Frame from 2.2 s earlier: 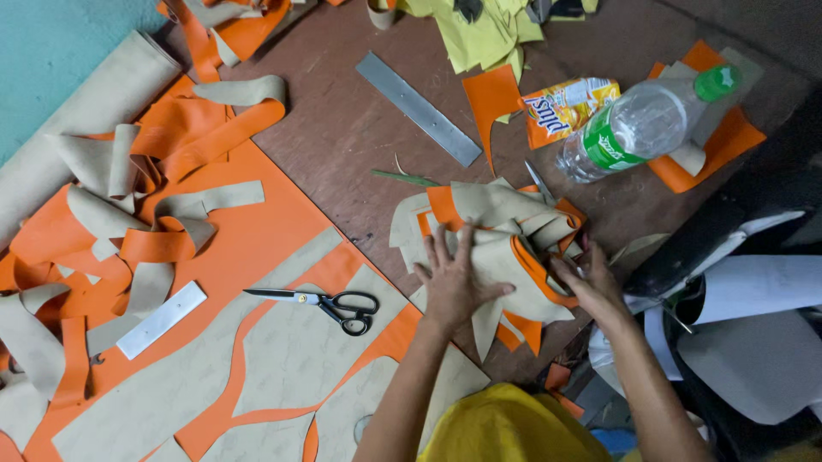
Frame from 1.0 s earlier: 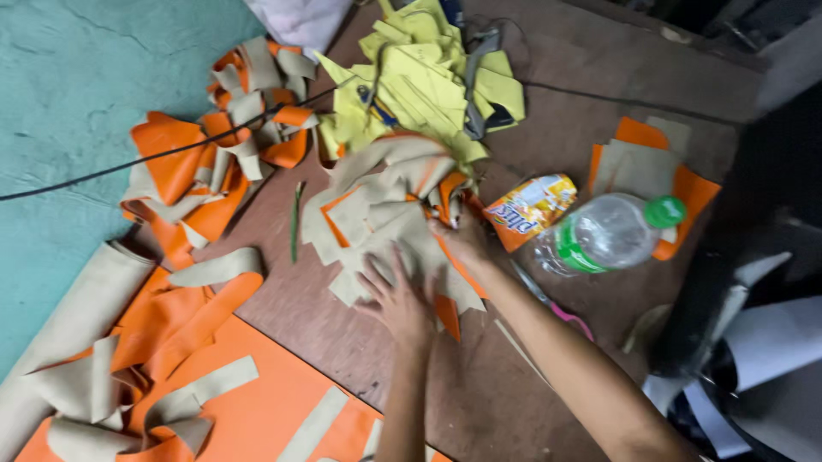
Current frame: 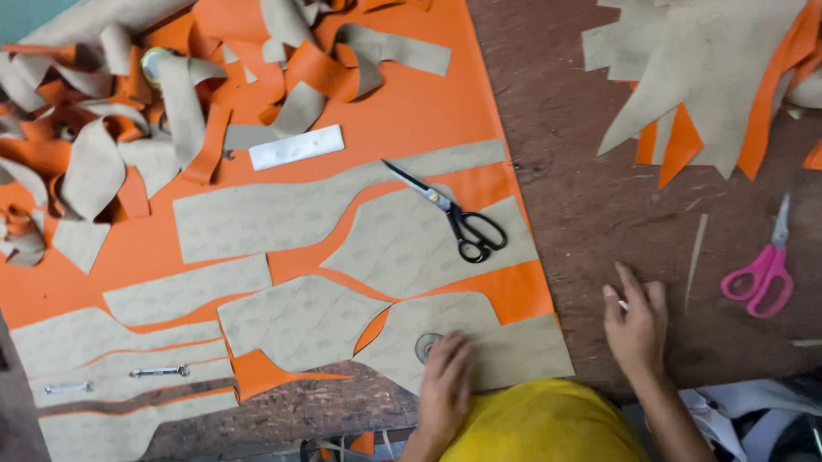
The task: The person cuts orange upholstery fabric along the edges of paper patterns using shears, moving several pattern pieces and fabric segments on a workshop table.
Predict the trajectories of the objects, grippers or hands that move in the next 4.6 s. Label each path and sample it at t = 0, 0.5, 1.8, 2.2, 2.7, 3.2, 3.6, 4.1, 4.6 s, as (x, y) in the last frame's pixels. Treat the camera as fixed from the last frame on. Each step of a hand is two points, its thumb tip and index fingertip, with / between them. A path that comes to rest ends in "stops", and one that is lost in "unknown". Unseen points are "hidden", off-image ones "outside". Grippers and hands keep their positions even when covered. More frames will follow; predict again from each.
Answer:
white marking pencil: (623, 305) (609, 320) (608, 357) (631, 337) (734, 270) (573, 353) (550, 347) hidden hidden
pointed orange fabric panel with beige backing: (465, 341) (465, 341) (493, 378) (512, 395) (665, 432) (665, 432) (665, 432) (665, 432) (655, 331)
pointed orange fabric panel with beige backing: hidden hidden (425, 346) (434, 383) (540, 394) (549, 373) (549, 373) (549, 340) (551, 295)
left hand: (468, 361)/(471, 340) (418, 394)/(405, 378) (443, 370)/(426, 350) (473, 378)/(467, 363) (552, 389)/(530, 372) (579, 362)/(520, 344) (579, 361)/(514, 342) (560, 295)/(553, 260) (510, 268)/(495, 265)
right hand: (609, 286)/(622, 262) (590, 323)/(591, 301) (591, 361)/(593, 342) (617, 341)/(616, 323) (711, 283)/(702, 267) (583, 353)/(570, 346) (560, 345)/(554, 340) (672, 234)/(642, 231) (687, 236)/(661, 228)

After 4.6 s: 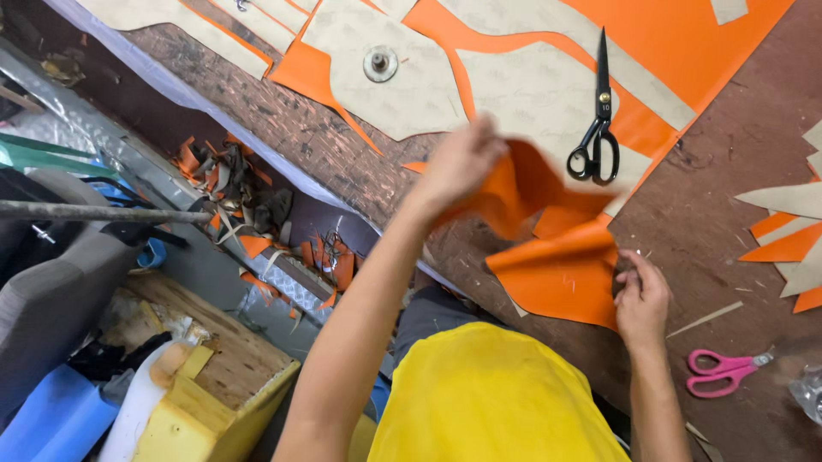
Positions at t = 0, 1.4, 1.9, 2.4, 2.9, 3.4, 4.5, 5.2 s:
round metal weight: (380, 63) (380, 63) (380, 63) (380, 63) (380, 63) (380, 63) (380, 63) (329, 39)
white marking pencil: hidden (475, 214) (487, 211) (582, 261) (689, 317) (687, 332) (493, 258) (447, 185)
pointed orange fabric panel with beige backing: (565, 276) (563, 255) (563, 255) (563, 255) (593, 281) (580, 278) (388, 189) outside
pointed orange fabric panel with beige backing: (514, 190) (458, 186) (458, 186) (458, 186) (458, 186) (458, 186) (421, 236) outside
left hand: (499, 155)/(489, 146) (486, 267)/(453, 201) (483, 266)/(451, 200) (479, 272)/(455, 201) (572, 324)/(585, 307) (580, 318)/(587, 310) (378, 169)/(381, 93) (333, 44)/(337, 18)
right hand: (633, 275)/(622, 253) (489, 221)/(480, 217) (501, 221)/(492, 219) (496, 266)/(487, 257) (680, 331)/(671, 319) (680, 346)/(672, 329) (466, 251)/(489, 245) (437, 199)/(452, 177)

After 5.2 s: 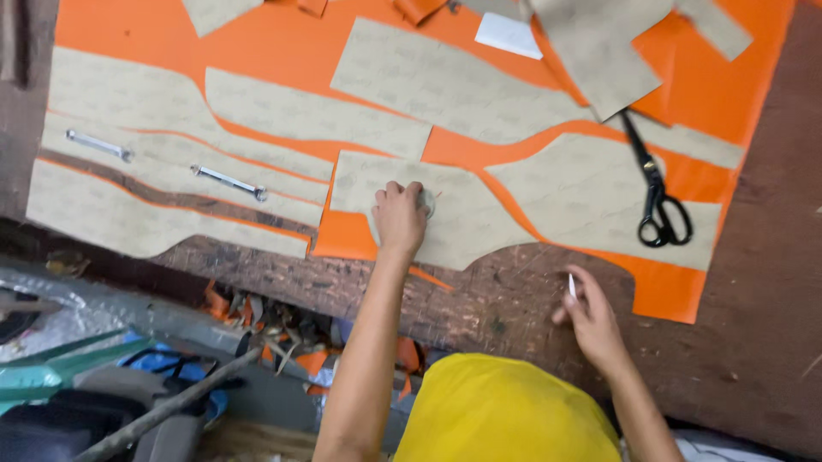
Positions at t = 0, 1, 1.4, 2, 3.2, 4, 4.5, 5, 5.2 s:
round metal weight: (419, 203) (427, 131) stops
white marking pencil: (572, 286) (655, 315) (654, 317) (652, 318) (595, 271) (607, 259) (598, 249) (581, 223) (656, 197)
notched orange fabric panel with beige backing: (443, 216) (523, 252) (727, 298) (555, 256) (514, 257) (515, 253) (445, 234) (462, 227) (480, 228)
notched orange fabric panel with beige backing: hidden hidden hidden (607, 278) (554, 231) (572, 234) (520, 230) (548, 219) (601, 218)
left hand: (428, 208)/(423, 185) (573, 284)/(608, 238) (659, 293)/(638, 261) (609, 299)/(578, 279) (501, 268)/(499, 241) (472, 212)/(468, 188) (517, 269)/(497, 276) (518, 277)/(485, 253) (526, 279)/(490, 249)
right hand: (568, 303)/(571, 276) (639, 320)/(638, 297) (797, 280)/(805, 239) (635, 319)/(635, 298) (590, 275)/(595, 258) (599, 264)/(597, 250) (584, 253)/(581, 239) (581, 223)/(570, 206) (651, 204)/(645, 182)

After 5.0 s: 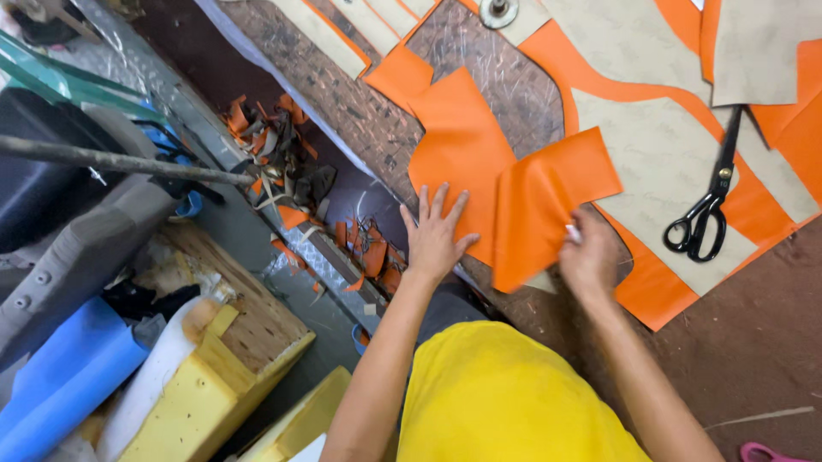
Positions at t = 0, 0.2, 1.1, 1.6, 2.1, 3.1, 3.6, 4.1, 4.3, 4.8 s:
white marking pencil: (573, 234) (663, 259) (473, 199) (474, 187) (472, 222) (650, 339) (656, 345) (651, 285) (524, 198) (485, 241)
notched orange fabric panel with beige backing: (460, 154) (475, 169) (473, 157) (473, 157) (473, 157) (473, 157) (473, 157) (467, 172) (459, 186) (469, 124)
notched orange fabric panel with beige backing: (546, 205) (595, 242) (588, 232) (588, 232) (588, 232) (588, 232) (588, 232) (586, 261) (556, 199) (454, 222)
left hand: (474, 240)/(461, 195) (481, 248)/(469, 195) (469, 229)/(455, 171) (469, 230)/(448, 169) (468, 236)/(457, 171) (571, 295)/(591, 246) (480, 274)/(480, 242) (420, 192)/(416, 170) (425, 178)/(428, 168) (429, 177)/(415, 144)
right hand: (573, 234)/(577, 210) (652, 262)/(666, 238) (485, 215)/(473, 201) (490, 202)/(478, 193) (483, 234)/(476, 230) (616, 336)/(625, 337) (626, 336)/(633, 333) (613, 285)/(624, 286) (514, 235)/(524, 244) (467, 274)/(474, 244)

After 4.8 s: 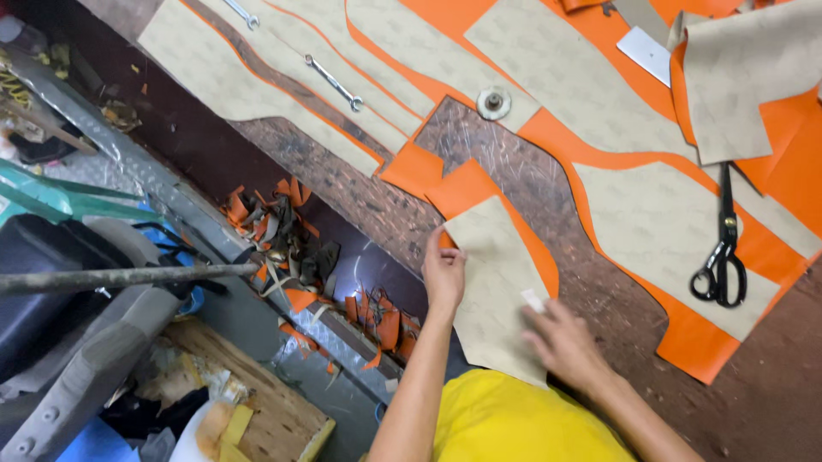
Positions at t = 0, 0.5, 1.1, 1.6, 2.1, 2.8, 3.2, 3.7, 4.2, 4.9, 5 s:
white marking pencil: (533, 302) (578, 272) (658, 288) (620, 274) (647, 288) (701, 316) (526, 235) (474, 219) (500, 214) (533, 198) (533, 198)
pointed orange fabric panel with beige backing: (738, 80) (738, 80) (738, 80) (738, 80) outside (747, 28) hidden hidden hidden hidden hidden
notched orange fabric panel with beige backing: (485, 199) (474, 201) outside outside outside hidden hidden hidden hidden hidden hidden
notched orange fabric panel with beige backing: (498, 289) (511, 282) outside outside outside hidden hidden hidden hidden hidden hidden
left hand: (463, 252)/(442, 226) (484, 264)/(460, 210) outside (680, 79)/(709, 32) outside (487, 290)/(491, 274) (403, 229)/(405, 214) (307, 134)/(309, 121) (358, 165)/(372, 149) (371, 170)/(396, 156) (368, 169)/(394, 154)
right hand: (526, 336)/(524, 306) (536, 294)/(562, 281) (629, 287)/(633, 286) (599, 259)/(605, 257) unknown

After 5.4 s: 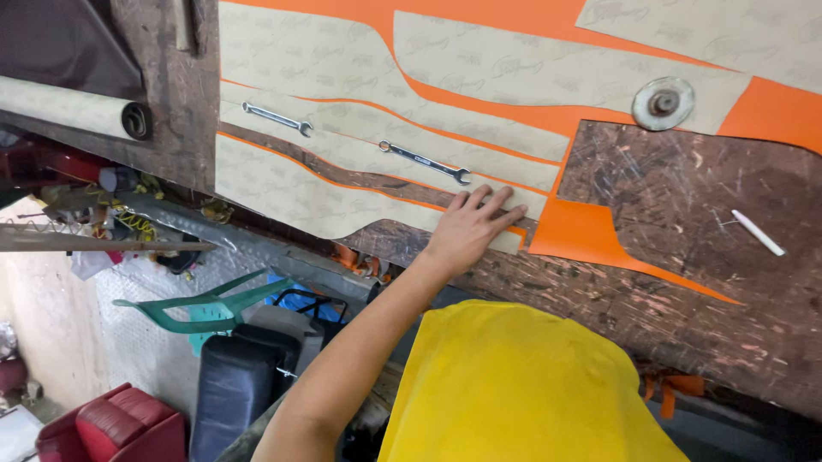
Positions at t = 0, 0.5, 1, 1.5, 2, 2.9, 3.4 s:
black tailor's shears: hidden hidden (514, 331) (513, 321) (515, 313) (511, 307) (534, 332)

